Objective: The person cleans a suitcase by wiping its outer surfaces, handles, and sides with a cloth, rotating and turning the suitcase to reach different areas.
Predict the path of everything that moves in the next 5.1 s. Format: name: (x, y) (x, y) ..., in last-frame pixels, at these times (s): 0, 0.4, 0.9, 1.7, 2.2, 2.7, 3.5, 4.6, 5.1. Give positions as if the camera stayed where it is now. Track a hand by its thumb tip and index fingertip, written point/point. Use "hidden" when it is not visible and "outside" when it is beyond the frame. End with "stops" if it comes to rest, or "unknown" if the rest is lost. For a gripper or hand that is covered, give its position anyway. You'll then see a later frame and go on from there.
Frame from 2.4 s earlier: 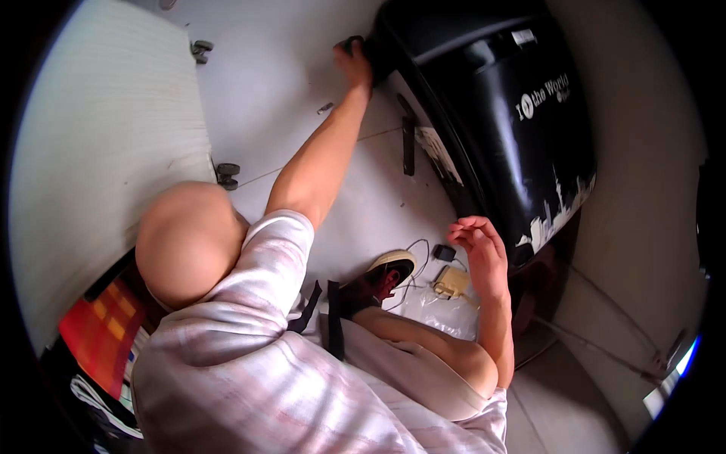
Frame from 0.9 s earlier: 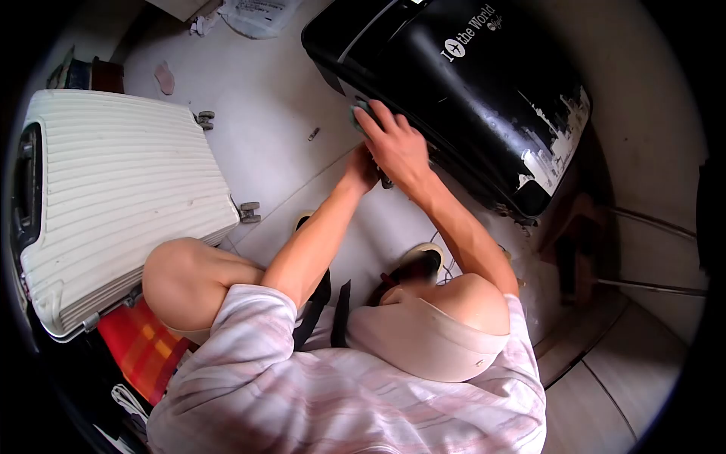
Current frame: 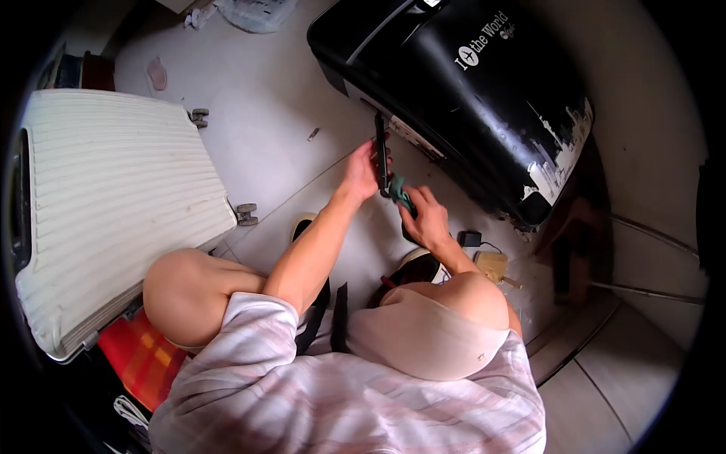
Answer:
black printed suitcase: (465, 102) (461, 103) (461, 100) (466, 102) (465, 106) (461, 99) (466, 79) stops
green cloth: (399, 194) (378, 183) (386, 215) (377, 130) (433, 196) (406, 221) (550, 276) outside outside
left hand: (367, 139)/(389, 138) (367, 144)/(383, 142) (371, 142)/(386, 138) (353, 143)/(383, 141) (387, 140)/(398, 143) (388, 145)/(399, 147) (369, 115)/(350, 120) outside outside
right hand: (399, 198)/(401, 178) (381, 204)/(375, 185) (386, 208)/(383, 195) (380, 159)/(378, 152) (436, 196)/(434, 173) (407, 203)/(401, 195) (566, 287)/(566, 272) outside outside

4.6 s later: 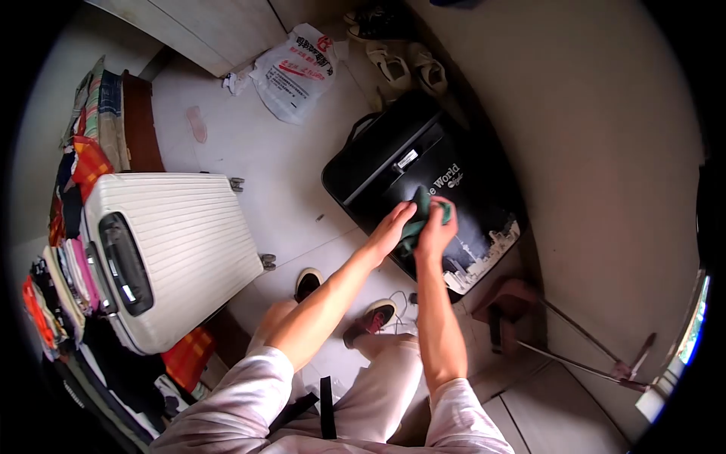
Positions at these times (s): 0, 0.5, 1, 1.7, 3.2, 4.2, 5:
black printed suitcase: (425, 187) (425, 187) (421, 192) (412, 206) (540, 283) (484, 245) (461, 240)
green cloth: (419, 216) (304, 151) (312, 138) (313, 134) (518, 284) (636, 131) (499, 134)
left hand: (413, 207)/(418, 204) (312, 146)/(309, 146) (313, 132)/(315, 139) (315, 131)/(316, 137) (530, 304)/(510, 282) (468, 338)/(479, 268) (469, 363)/(464, 280)
right hand: (435, 204)/(431, 200) (351, 105)/(349, 113) (349, 116)/(369, 133) (332, 149)/(329, 163) (541, 319)/(527, 295) (636, 152)/(642, 136) (479, 156)/(495, 157)

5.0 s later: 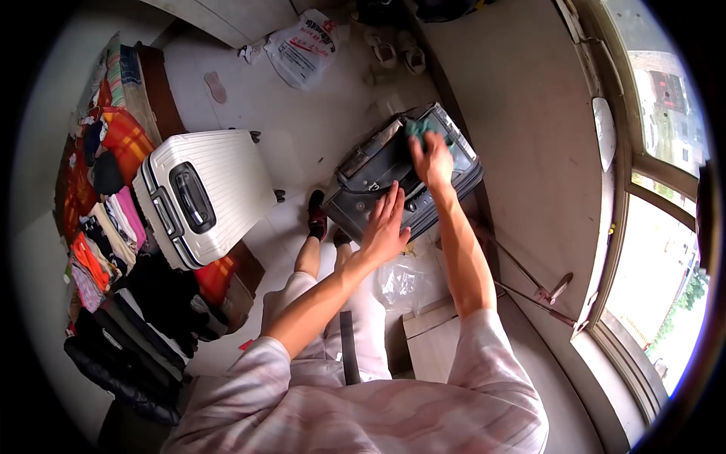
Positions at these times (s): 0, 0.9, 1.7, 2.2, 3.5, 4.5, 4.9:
black printed suitcase: (403, 176) (397, 189) (404, 194) (404, 194) (414, 192) stops
green cloth: (424, 132) (446, 147) (355, 198) (402, 252) (435, 200) (475, 202) (416, 219)
left hand: (405, 230)/(400, 190) (346, 253)/(342, 223) (317, 272)/(317, 256) (310, 249)/(310, 236) (352, 242)/(364, 216) (346, 245)/(364, 216) (346, 247)/(361, 214)
right hand: (412, 142)/(423, 141) (435, 152)/(448, 148) (332, 213)/(342, 198) (379, 260)/(393, 247) (403, 209)/(411, 200) (459, 208)/(468, 199) (401, 235)/(404, 221)

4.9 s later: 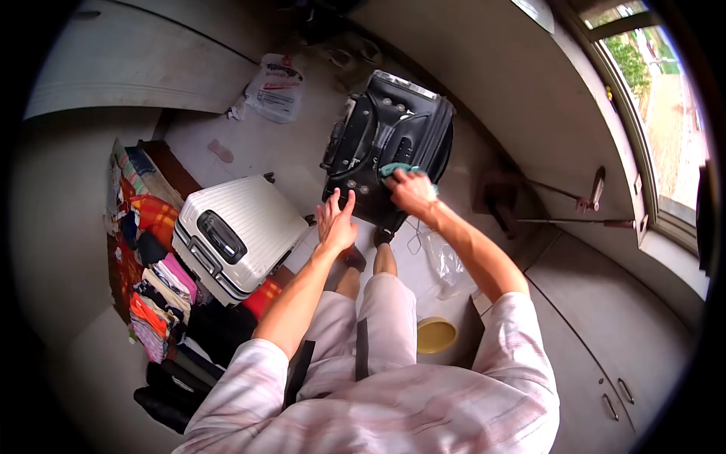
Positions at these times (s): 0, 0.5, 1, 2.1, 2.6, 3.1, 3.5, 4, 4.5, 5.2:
green cloth: (402, 174) (419, 196) (408, 170) (367, 89) (318, 168) (420, 129) (412, 199) (448, 100) (384, 216) (345, 215)
left hand: (351, 225)/(351, 189) (348, 227)/(351, 190) (365, 217)/(350, 188) (370, 206)/(345, 184) (369, 214)/(348, 195) (355, 221)/(341, 194) (356, 226)/(344, 196) (359, 226)/(354, 194) (354, 230)/(348, 193) (249, 272)/(237, 261)
right hand: (395, 193)/(392, 180) (426, 176)/(427, 162) (415, 147)/(412, 143) (348, 121)/(344, 108) (310, 175)/(313, 171) (405, 131)/(411, 127) (417, 198)/(415, 198) (432, 105)/(441, 103) (379, 221)/(384, 222) (335, 213)/(346, 208)

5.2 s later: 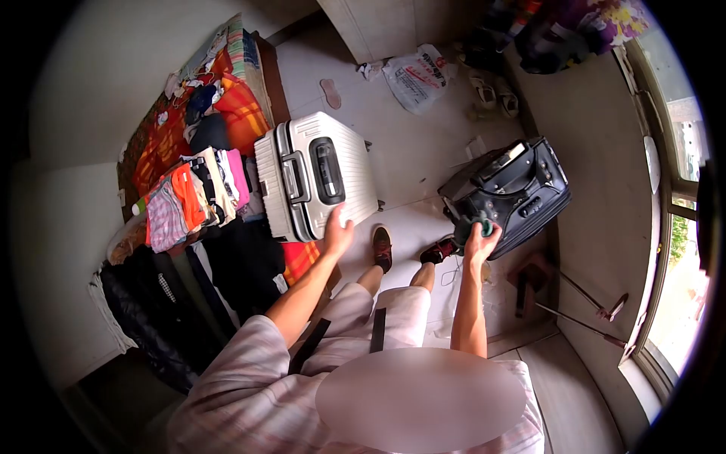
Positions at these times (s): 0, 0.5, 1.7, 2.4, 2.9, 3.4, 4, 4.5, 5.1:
black printed suitcase: (507, 197) (507, 197) (507, 197) (507, 197) (511, 190) (491, 181) (510, 194) (523, 209) (521, 221)
green cloth: (484, 228) (323, 224) (472, 268) (506, 256) (527, 257) (476, 272) (485, 262) (517, 282) (531, 304)
white ribbed suitcase: (314, 177) (313, 179) (330, 176) stops
left hand: (350, 222)/(343, 204) (287, 217)/(276, 207) (339, 184)/(303, 165) (473, 234)/(477, 209) (502, 252)/(501, 219) (470, 177)/(456, 174) (480, 193)/(460, 203) (501, 235)/(486, 240) (503, 242)/(499, 234)
right hand: (479, 221)/(486, 223) (327, 212)/(324, 204) (487, 267)/(489, 261) (491, 251)/(500, 250) (535, 259)/(536, 257) (482, 272)/(493, 269) (501, 264)/(508, 261) (531, 281)/(537, 273) (531, 311)/(538, 314)

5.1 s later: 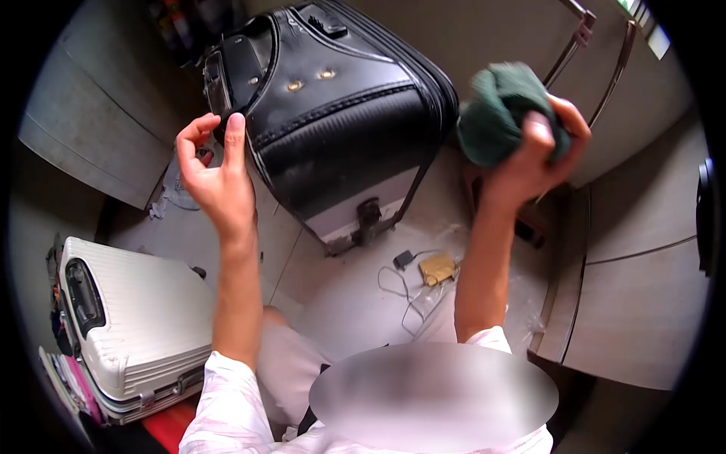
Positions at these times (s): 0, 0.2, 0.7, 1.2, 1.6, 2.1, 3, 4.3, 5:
black printed suitcase: (335, 119) (327, 125) (339, 150) (320, 166) (331, 156) (344, 157) (332, 184) (350, 176) (344, 171)
green cloth: (507, 113) (429, 111) (357, 125) (264, 198) (330, 253) (325, 238) (314, 200) (402, 201) (343, 226)
left hand: (236, 116)/(218, 121) (245, 119)/(235, 112) (242, 137)/(247, 115) (201, 152)/(207, 124) (213, 149)/(215, 123) (227, 200)/(217, 168) (230, 134)/(255, 96) (223, 121)/(239, 101) (218, 119)/(235, 101)
right hand: (531, 116)/(550, 101) (418, 107)/(435, 74) (328, 105)/(336, 86) (235, 205)/(221, 197) (313, 258)/(313, 263) (314, 250)/(309, 252) (360, 123)/(343, 116) (390, 208)/(410, 202) (301, 236)/(304, 235)

